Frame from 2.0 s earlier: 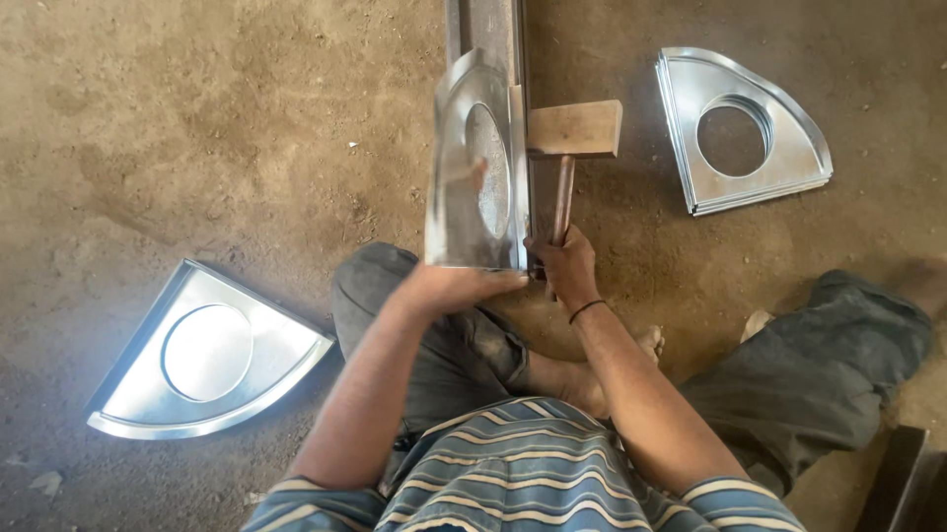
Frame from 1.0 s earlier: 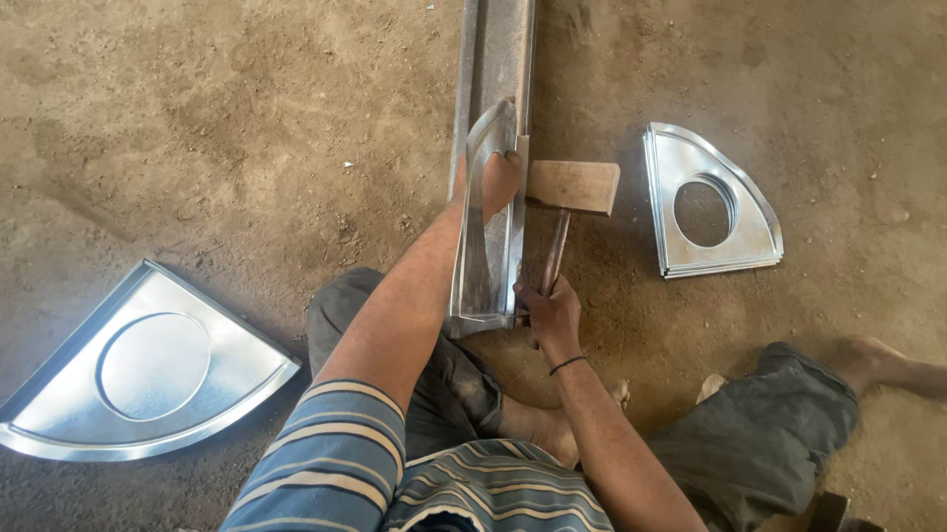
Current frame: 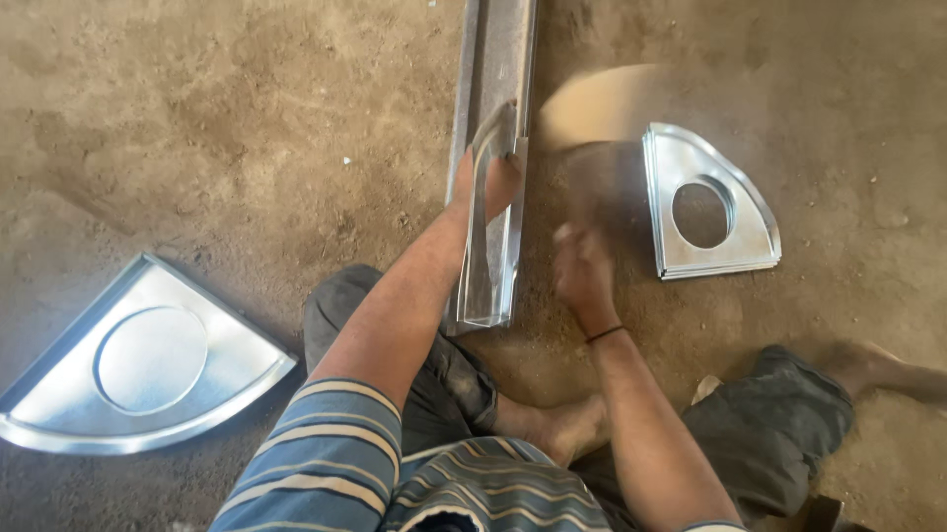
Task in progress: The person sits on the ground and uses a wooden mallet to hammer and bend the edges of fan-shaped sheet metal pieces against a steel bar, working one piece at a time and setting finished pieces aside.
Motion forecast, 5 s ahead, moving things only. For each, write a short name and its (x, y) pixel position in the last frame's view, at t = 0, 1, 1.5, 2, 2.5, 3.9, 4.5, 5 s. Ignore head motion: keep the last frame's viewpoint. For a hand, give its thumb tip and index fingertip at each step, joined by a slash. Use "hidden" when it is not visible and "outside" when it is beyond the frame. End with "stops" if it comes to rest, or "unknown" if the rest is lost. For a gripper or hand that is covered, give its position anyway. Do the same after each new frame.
wooden mallet: (599, 118) (650, 149) (595, 155) (674, 149) (544, 181) (584, 275) (777, 262) (576, 222)
fan-shaped sheet metal piece with round hole: (488, 226) (459, 233) (455, 246) (457, 244) (438, 240) (449, 220) (453, 224) (442, 225)
left hand: (514, 161)/(502, 166) (507, 155)/(497, 154) (502, 161)/(493, 179) (508, 156)/(499, 169) (486, 215)/(481, 206) (497, 319)/(479, 291) (507, 323)/(477, 302) (503, 316)/(475, 301)
right hand: (595, 212)/(576, 238) (605, 236)/(584, 255) (597, 232)/(574, 259) (607, 218)/(579, 245) (493, 251)/(492, 259) (549, 305)/(543, 323) (629, 315)/(599, 308) (592, 335)/(567, 328)

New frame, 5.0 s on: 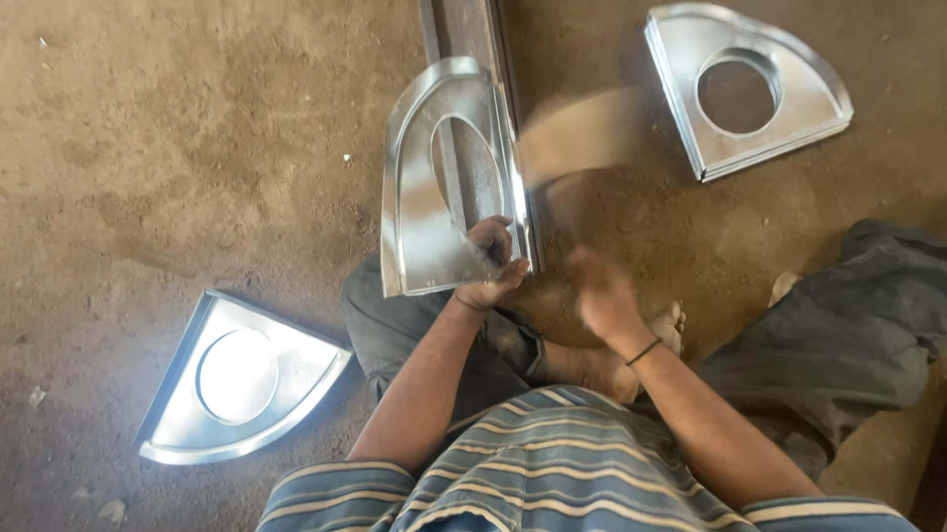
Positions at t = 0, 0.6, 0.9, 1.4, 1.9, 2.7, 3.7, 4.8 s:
wooden mallet: (577, 143) (718, 139) (602, 211) (643, 206) (573, 229) (639, 216) (573, 185) (642, 115)
fan-shaped sheet metal piece with round hole: (448, 189) (445, 184) (444, 185) (442, 181) (438, 173) (449, 185) (434, 201) (434, 205)
left hand: (531, 263)/(503, 256) (524, 260)/(501, 253) (522, 259)/(497, 251) (525, 255)/(501, 250) (523, 252)/(502, 226) (533, 255)/(506, 237) (517, 276)/(493, 266) (515, 281)/(493, 264)
right hand: (622, 256)/(599, 257) (657, 273)/(633, 292) (603, 300)/(596, 328) (632, 276)/(615, 305) (605, 305)/(594, 311) (626, 288)/(607, 312) (613, 253)/(594, 273) (629, 195)/(618, 216)

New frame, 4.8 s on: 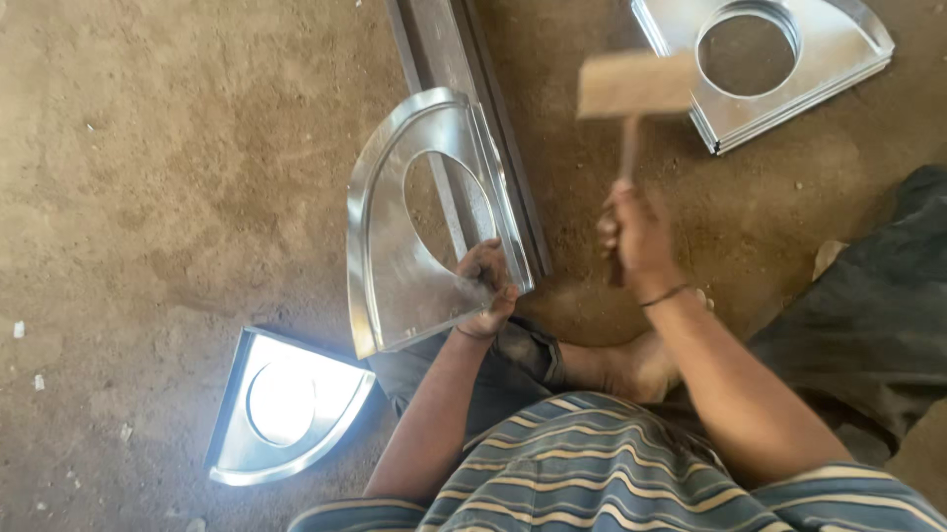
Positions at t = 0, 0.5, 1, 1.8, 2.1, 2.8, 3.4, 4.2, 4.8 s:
wooden mallet: (635, 98) (634, 127) (566, 189) (670, 90) (662, 80) (522, 97) (543, 153) (695, 170) (685, 184)
fan-shaped sheet metal piece with round hole: (431, 225) (429, 231) (432, 236) (431, 242) (431, 240) (427, 244) (423, 231) (413, 189) (409, 173)
left hand: (519, 290)/(499, 273) (519, 297)/(499, 287) (515, 302)/(497, 293) (515, 311)/(496, 298) (516, 309)/(498, 296) (514, 305)/(493, 294) (508, 292)/(489, 280) (498, 251)/(480, 235) (496, 233)/(478, 220)
right hand: (633, 183)/(626, 206) (621, 221)/(607, 254) (613, 242)/(608, 272) (613, 193)/(592, 227) (605, 183)/(587, 216) (584, 159)/(568, 192) (586, 212)/(578, 244) (619, 259)/(601, 293) (618, 276)/(605, 303)

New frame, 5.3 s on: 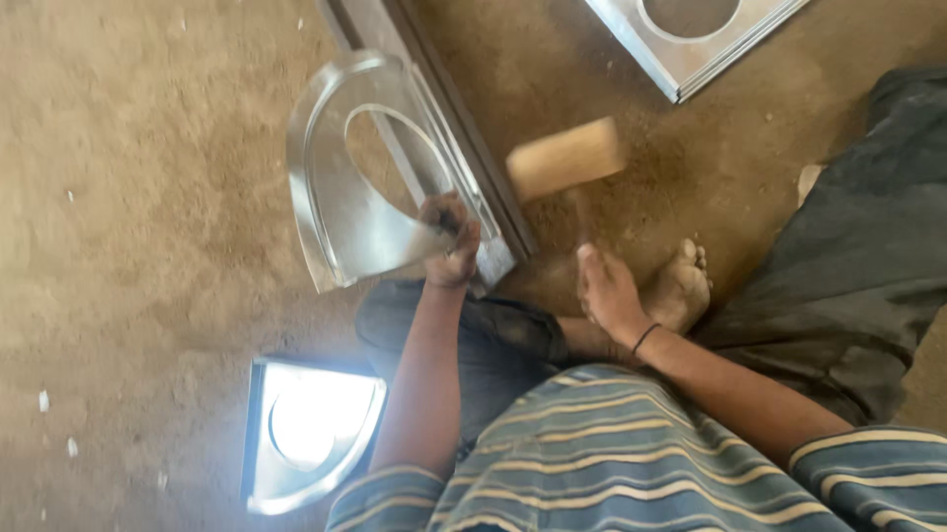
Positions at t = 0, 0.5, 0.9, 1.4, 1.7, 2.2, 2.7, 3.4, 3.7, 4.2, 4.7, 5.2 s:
wooden mallet: (568, 170) (545, 158) (602, 114) (533, 123) (522, 104) (521, 153) (475, 108) (588, 75) (551, 97) (593, 193) (587, 200) (587, 200)
fan-shaped sheet metal piece with round hole: (379, 173) (400, 222) (414, 258) (422, 287) (427, 293) (446, 277) (475, 262) (472, 269) (472, 267) (465, 223) (477, 178) (432, 272)
left hand: (480, 224)/(460, 211) (493, 271)/(473, 255) (511, 311)/(488, 287) (522, 331)/(502, 320) (523, 340)/(503, 327) (539, 325)/(513, 318) (561, 309)/(527, 307) (563, 322)/(523, 316) (565, 320)/(525, 313) (549, 290)/(525, 264) (482, 224)/(466, 203) (395, 151)/(428, 158)
right hand: (579, 259)/(578, 284) (566, 234)/(569, 262) (570, 212)/(564, 240) (550, 203)/(552, 233) (542, 187)/(547, 215) (558, 226)/(569, 245) (531, 209)/(549, 209) (594, 169)/(585, 197) (572, 185)/(576, 210) (600, 254)/(608, 254) (546, 284)/(529, 296) (539, 288)/(542, 292)

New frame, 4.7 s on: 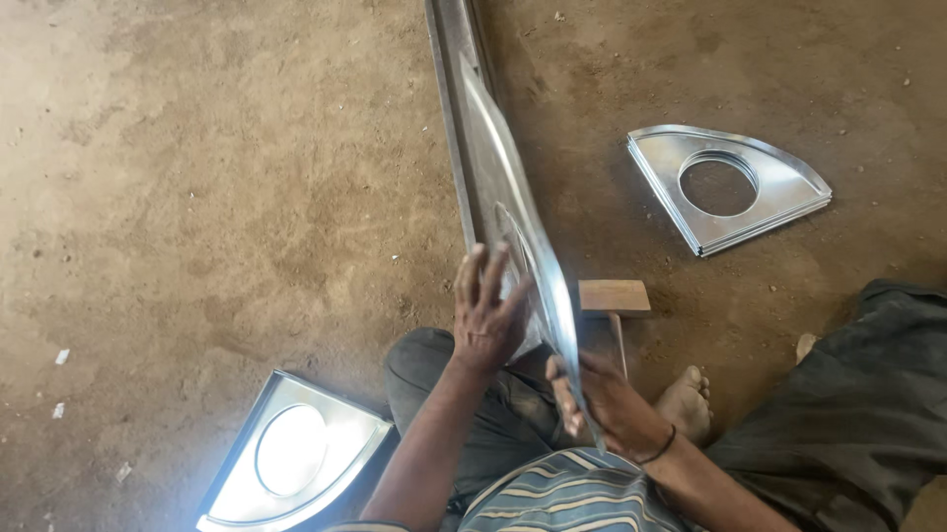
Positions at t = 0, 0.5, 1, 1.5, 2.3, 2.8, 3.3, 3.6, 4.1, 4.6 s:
wooden mallet: (613, 303) (613, 303) (618, 306) (613, 270) (560, 267) (585, 272) (647, 244) (625, 240) (583, 251) (551, 207)
fan-shaped sheet metal piece with round hole: (530, 259) (465, 330) (512, 324) (506, 326) (508, 327) (507, 330) (501, 335) (500, 335) (508, 332) (522, 257)
left hand: (523, 296)/(519, 272) (474, 220)/(495, 235) (510, 230)/(518, 243) (511, 233)/(519, 246) (512, 236)/(523, 247) (513, 240)/(522, 249) (514, 245)/(517, 249) (507, 247)/(515, 257) (517, 243)/(523, 253) (507, 220)/(502, 205)
right hand: (566, 362)/(547, 371) (552, 377)/(553, 384) (624, 381)/(638, 365) (619, 381)/(625, 384) (606, 357)/(616, 361) (616, 353)/(610, 372) (635, 333)/(622, 361) (618, 329)/(608, 354) (591, 329)/(592, 352) (547, 304)/(560, 305)

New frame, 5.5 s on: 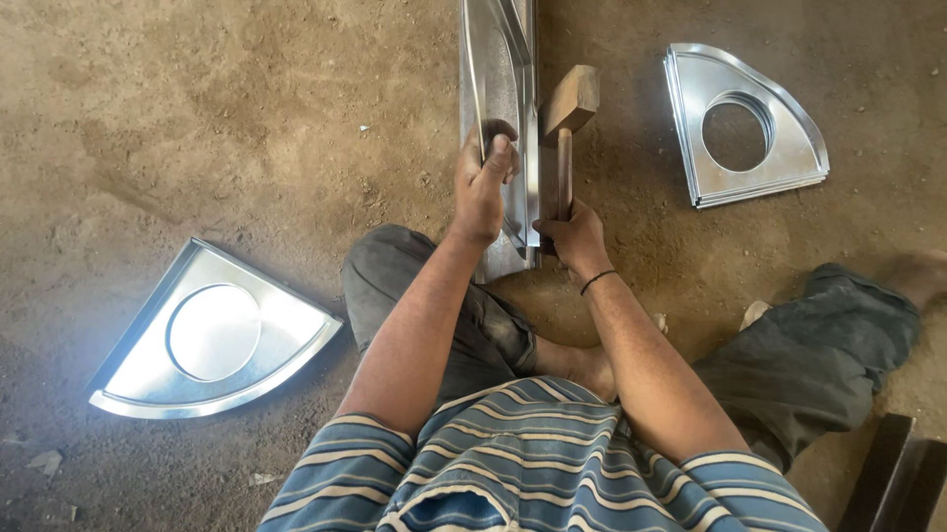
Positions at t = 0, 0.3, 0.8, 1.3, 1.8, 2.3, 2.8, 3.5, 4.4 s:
wooden mallet: (570, 114) (593, 158) (590, 243) (564, 224) (640, 221) (863, 168) (812, 191) (698, 216) (634, 229)
fan-shaped sheet metal piece with round hole: (505, 103) (502, 106) (503, 129) (460, 88) (443, 103) (489, 108) (480, 112) (469, 108) (468, 103)
left hand: (501, 138)/(511, 138) (503, 140)/(511, 137) (504, 140)/(512, 140) (457, 149)/(462, 143) (434, 148)/(447, 152) (481, 143)/(492, 142) (467, 148)/(474, 142) (451, 144)/(457, 141) (461, 144)/(473, 145)
right hand: (536, 222)/(544, 216) (559, 254)/(566, 266) (593, 317)/(589, 336) (551, 307)/(550, 316) (614, 214)/(615, 215) (746, 289)/(708, 277) (688, 288)/(656, 295) (622, 290)/(598, 316) (590, 296)/(574, 319)

